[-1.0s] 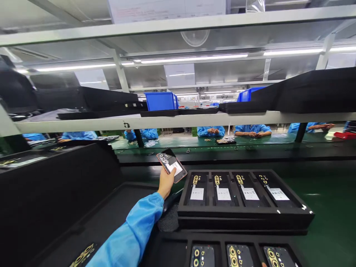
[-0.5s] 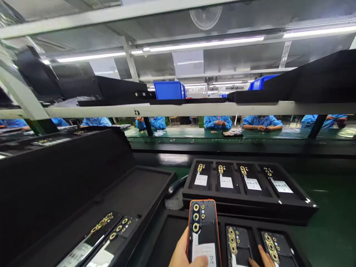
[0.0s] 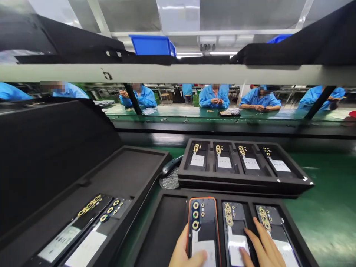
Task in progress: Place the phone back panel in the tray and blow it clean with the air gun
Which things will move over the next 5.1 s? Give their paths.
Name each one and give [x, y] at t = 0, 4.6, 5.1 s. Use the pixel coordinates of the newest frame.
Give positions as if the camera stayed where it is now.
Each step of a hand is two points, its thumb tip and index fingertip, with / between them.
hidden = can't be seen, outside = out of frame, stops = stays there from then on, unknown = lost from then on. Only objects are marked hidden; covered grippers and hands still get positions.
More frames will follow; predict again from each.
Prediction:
dark handheld air gun: [172, 165] [168, 155] [162, 156]
right hand: [243, 245]/[246, 229] [151, 153]/[157, 152] [149, 150]/[157, 150]

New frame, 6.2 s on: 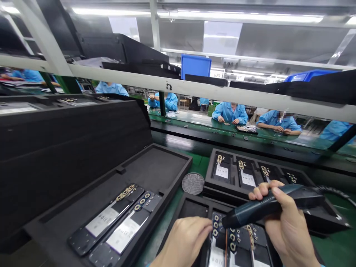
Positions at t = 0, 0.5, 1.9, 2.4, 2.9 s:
dark handheld air gun: [271, 205] [296, 227] outside outside outside
left hand: [207, 225]/[212, 226] [196, 178]/[194, 181] unknown
right hand: [271, 185]/[272, 188] [296, 208]/[294, 209] [353, 259]/[347, 256] [347, 259]/[343, 257] [355, 266]/[352, 265]

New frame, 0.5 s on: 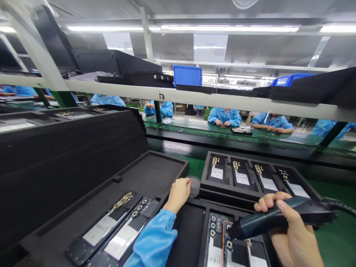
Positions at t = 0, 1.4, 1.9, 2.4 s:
dark handheld air gun: [278, 217] [308, 260] [309, 262] [312, 266]
right hand: [277, 198]/[278, 200] [324, 238]/[322, 238] [321, 240]/[321, 240] [327, 246]/[327, 246]

